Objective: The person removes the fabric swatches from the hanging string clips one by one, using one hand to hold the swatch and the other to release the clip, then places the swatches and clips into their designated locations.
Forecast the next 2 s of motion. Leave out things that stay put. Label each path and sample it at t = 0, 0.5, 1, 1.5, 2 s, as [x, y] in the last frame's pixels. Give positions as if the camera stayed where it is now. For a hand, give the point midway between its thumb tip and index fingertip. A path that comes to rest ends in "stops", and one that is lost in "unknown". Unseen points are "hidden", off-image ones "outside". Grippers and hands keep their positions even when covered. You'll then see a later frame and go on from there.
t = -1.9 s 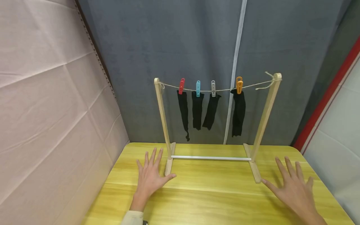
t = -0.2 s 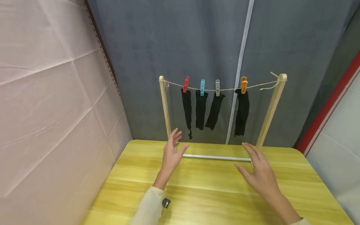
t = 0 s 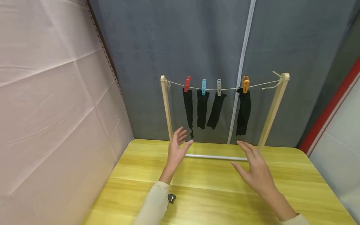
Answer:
left hand: [187, 135] [192, 129] [193, 130] [191, 130] [189, 131]
right hand: [236, 154] [226, 146] [207, 135] [197, 112] [189, 86]

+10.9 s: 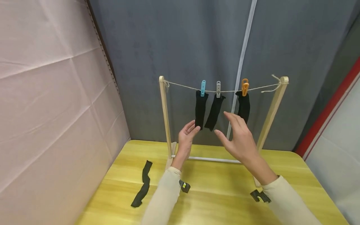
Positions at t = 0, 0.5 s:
right hand: [221, 123] [214, 103]

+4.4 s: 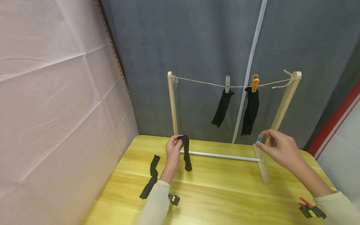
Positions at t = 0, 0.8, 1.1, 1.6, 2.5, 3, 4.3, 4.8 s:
black fabric swatch: [186, 148] [161, 166] [158, 172] [161, 173] stops
light blue clothespin: [259, 139] [262, 151] [264, 155] [270, 164] [283, 185] [288, 192] [292, 197] [292, 197]
left hand: [184, 138] [158, 157] [154, 161] [152, 161] [150, 158] [152, 152] [183, 140] [193, 135]
right hand: [260, 143] [263, 154] [265, 157] [270, 166] [280, 188] [285, 196] [280, 177] [276, 161]

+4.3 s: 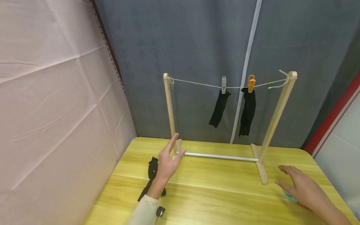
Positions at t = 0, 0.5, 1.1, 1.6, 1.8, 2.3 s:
left hand: [180, 142] [191, 137] [206, 126] [212, 123] stops
right hand: [278, 176] [273, 161] [261, 147] [245, 127] [239, 115] [228, 88]

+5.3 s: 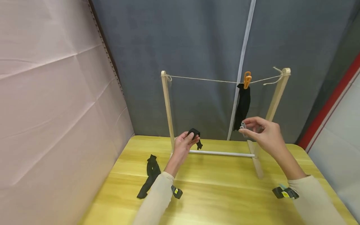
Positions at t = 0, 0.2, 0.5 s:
black fabric swatch: [195, 135] [189, 137] [181, 142]
gray clothespin: [244, 128] [247, 143] [252, 157]
left hand: [194, 134] [188, 138] [177, 141]
right hand: [243, 127] [246, 143] [251, 159]

